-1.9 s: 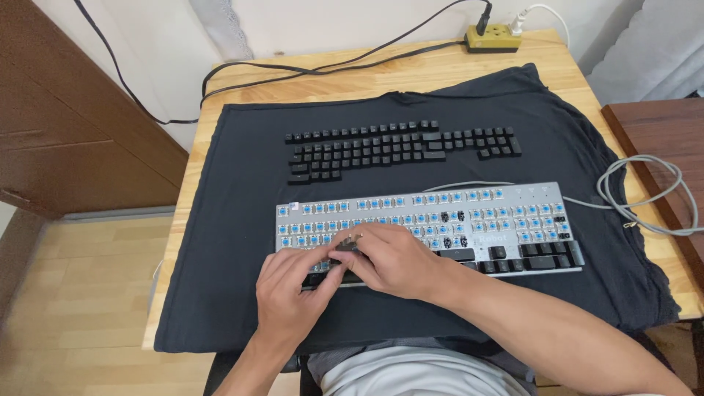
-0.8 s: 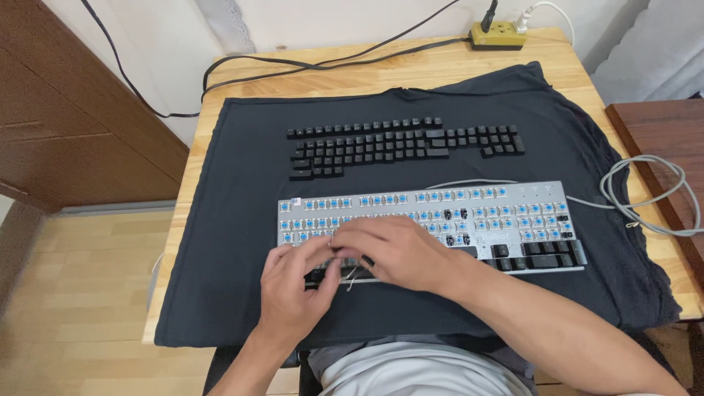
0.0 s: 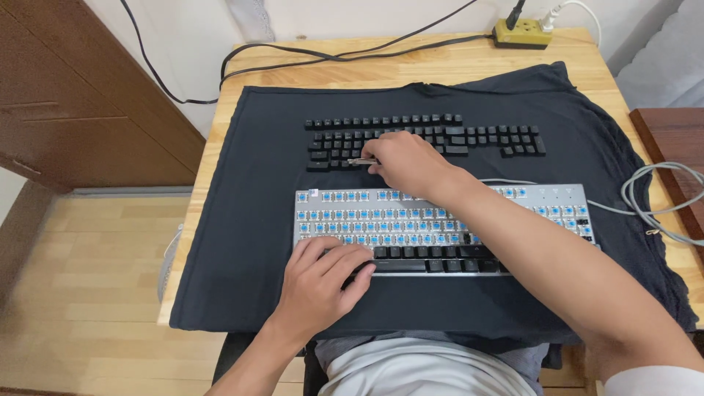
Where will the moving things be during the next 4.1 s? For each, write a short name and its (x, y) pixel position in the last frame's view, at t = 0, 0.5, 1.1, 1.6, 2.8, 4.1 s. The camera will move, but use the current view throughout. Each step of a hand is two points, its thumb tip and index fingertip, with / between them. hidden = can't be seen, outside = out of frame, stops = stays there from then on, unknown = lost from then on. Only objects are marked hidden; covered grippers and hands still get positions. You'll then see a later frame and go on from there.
wire keycap puller: (363, 162) (360, 152) (420, 151) (409, 200) (374, 249) (396, 237)
left hand: (369, 264)/(370, 255) (368, 264)/(370, 255) (398, 271)/(390, 245) (397, 269)/(368, 240) (388, 269)/(364, 244) (388, 267)/(366, 244)
right hand: (374, 169)/(369, 159) (366, 171)/(374, 161) (414, 179)/(407, 163) (398, 217)/(415, 219) (372, 258)/(369, 246) (382, 246)/(381, 245)

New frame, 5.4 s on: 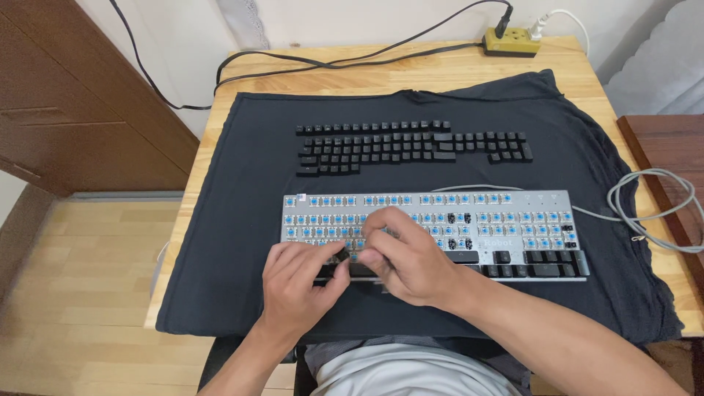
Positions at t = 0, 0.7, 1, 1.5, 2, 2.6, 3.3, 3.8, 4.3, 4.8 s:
wire keycap puller: (384, 275) (370, 286) (379, 269) (371, 171) (359, 172) (383, 203) (408, 205) (400, 221) (378, 256) (377, 247)
black keycap: (342, 254) (344, 253) (355, 237) hidden hidden (366, 167) stops
left hand: (342, 256)/(343, 247) (342, 257)/(342, 245) (349, 261)/(347, 239) (366, 277)/(365, 266) (365, 278)/(364, 264) (372, 275)/(366, 261) (393, 275)/(375, 250) (396, 275)/(372, 247) (393, 274)/(367, 248) (389, 271)/(366, 248)
right hand: (369, 258)/(369, 252) (347, 264)/(348, 253) (356, 248)/(362, 242) (374, 173)/(378, 167) (366, 172)/(370, 169) (396, 212)/(380, 202) (393, 230)/(400, 230) (387, 245)/(411, 248) (379, 266)/(370, 258) (374, 261)/(389, 256)

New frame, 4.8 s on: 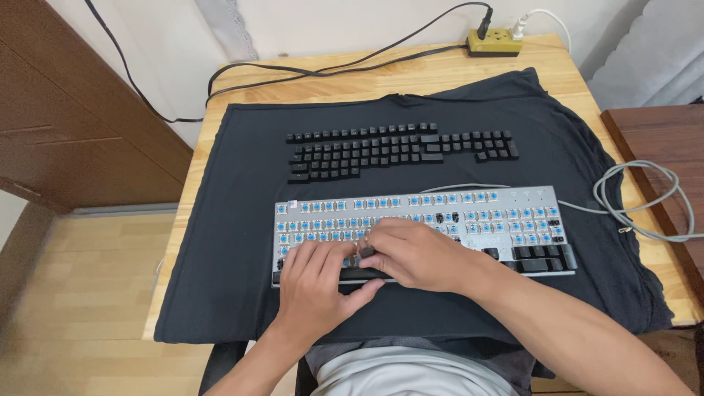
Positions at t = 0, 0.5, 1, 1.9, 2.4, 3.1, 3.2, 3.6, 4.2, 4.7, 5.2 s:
wire keycap puller: (365, 250) (371, 257) (378, 256) (377, 242) (390, 246) (380, 278) (380, 278) (370, 226) (360, 175) (363, 168) (413, 182)
black keycap: hidden hidden (350, 263) (358, 261) (353, 259) (354, 255) (354, 254) (368, 211) hidden hidden (364, 171)
left hand: (378, 273)/(355, 252) (378, 275)/(354, 251) (371, 267)/(355, 255) (364, 263)/(356, 247) (362, 260)/(356, 251) (349, 257)/(350, 242) (349, 257)/(350, 241) (350, 261)/(352, 243) (349, 265)/(355, 255) (350, 266)/(355, 255) (385, 279)/(378, 254)
right hand: (363, 264)/(378, 258) (365, 263)/(367, 257) (365, 266)/(363, 260) (361, 257)/(366, 247) (373, 252)/(373, 251) (355, 261)/(355, 247) (356, 261)/(355, 245) (375, 215)/(371, 204) (365, 174)/(370, 169) (363, 173)/(367, 164) (422, 192)/(403, 174)

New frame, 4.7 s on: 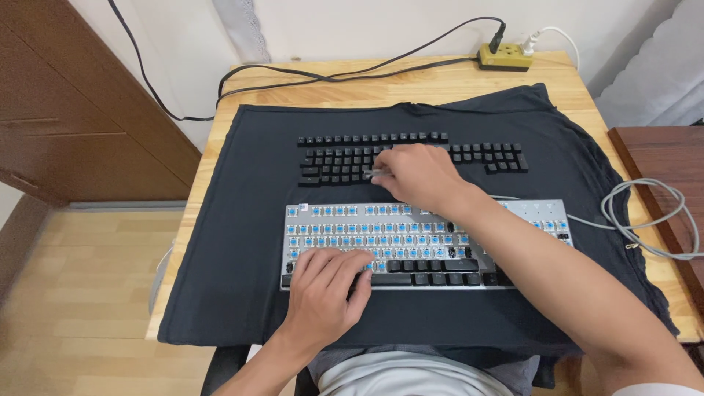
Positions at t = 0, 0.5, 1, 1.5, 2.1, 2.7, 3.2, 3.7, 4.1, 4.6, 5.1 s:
wire keycap puller: (376, 173) (429, 189) (437, 200) (411, 239) (400, 264) (401, 275) (401, 263) (415, 266) (412, 260) (446, 283) (415, 285)
left hand: (366, 270)/(372, 259) (399, 285)/(394, 259) (422, 284)/(397, 250) (417, 282)/(391, 252) (414, 280)/(391, 251) (409, 275)/(391, 256) (402, 276)/(391, 256) (403, 272)/(392, 255) (402, 267)/(390, 260) (388, 261)/(392, 249) (380, 259)/(383, 247)
right hand: (376, 178)/(381, 169) (438, 199)/(419, 181) (422, 227)/(425, 213) (401, 256)/(407, 244) (399, 269)/(392, 266) (401, 264)/(393, 270) (393, 267)/(394, 261) (395, 270)/(396, 261) (398, 264)/(393, 260) (437, 250)/(426, 266) (386, 261)/(389, 250)

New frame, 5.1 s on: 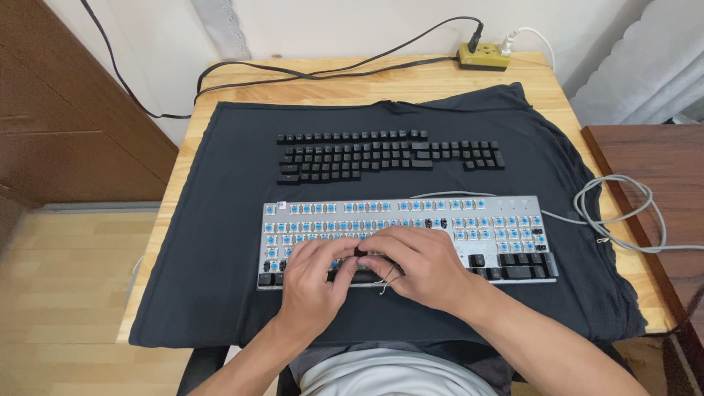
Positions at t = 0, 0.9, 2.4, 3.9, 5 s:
wire keycap puller: (388, 282) (366, 165) (429, 230) (390, 253) (393, 258)
black keycap: (360, 252) hidden (366, 172) stops
black keycap: (389, 262) (389, 262) (389, 262) hidden (373, 262)
left hand: (356, 256)/(358, 244) (364, 266)/(364, 249) (391, 279)/(384, 263) (389, 277)/(371, 258) (378, 264)/(372, 257)
right hand: (360, 258)/(363, 247) (370, 183)/(372, 171) (413, 248)/(410, 234) (382, 262)/(381, 256) (381, 263)/(379, 256)

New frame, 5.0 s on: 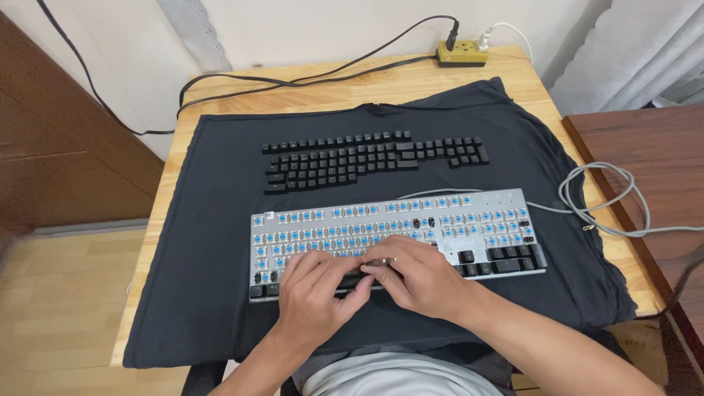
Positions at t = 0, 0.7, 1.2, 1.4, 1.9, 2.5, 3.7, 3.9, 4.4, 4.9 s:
wire keycap puller: (380, 262) (403, 281) (389, 303) (386, 300) (388, 223) (389, 161) (360, 162) (390, 159) (446, 211) (379, 273)
black keycap: (361, 267) (355, 266) (354, 263) (357, 263) (383, 218) hidden (357, 176) stops
left hand: (367, 269)/(360, 262) (352, 267)/(363, 252) (353, 265)/(352, 257) (352, 265)/(352, 256) (367, 278)/(369, 261) (371, 282)/(372, 271) (372, 285)/(375, 267) (372, 282)/(376, 268) (373, 282)/(376, 267) (372, 282)/(371, 263)
right hand: (368, 267)/(366, 260) (378, 268)/(384, 272) (360, 275)/(360, 262) (361, 272)/(360, 258) (388, 228)/(385, 212) (385, 171)/(384, 161) (375, 172)/(369, 157) (399, 175)/(390, 168) (432, 230)/(433, 214) (383, 272)/(373, 265)

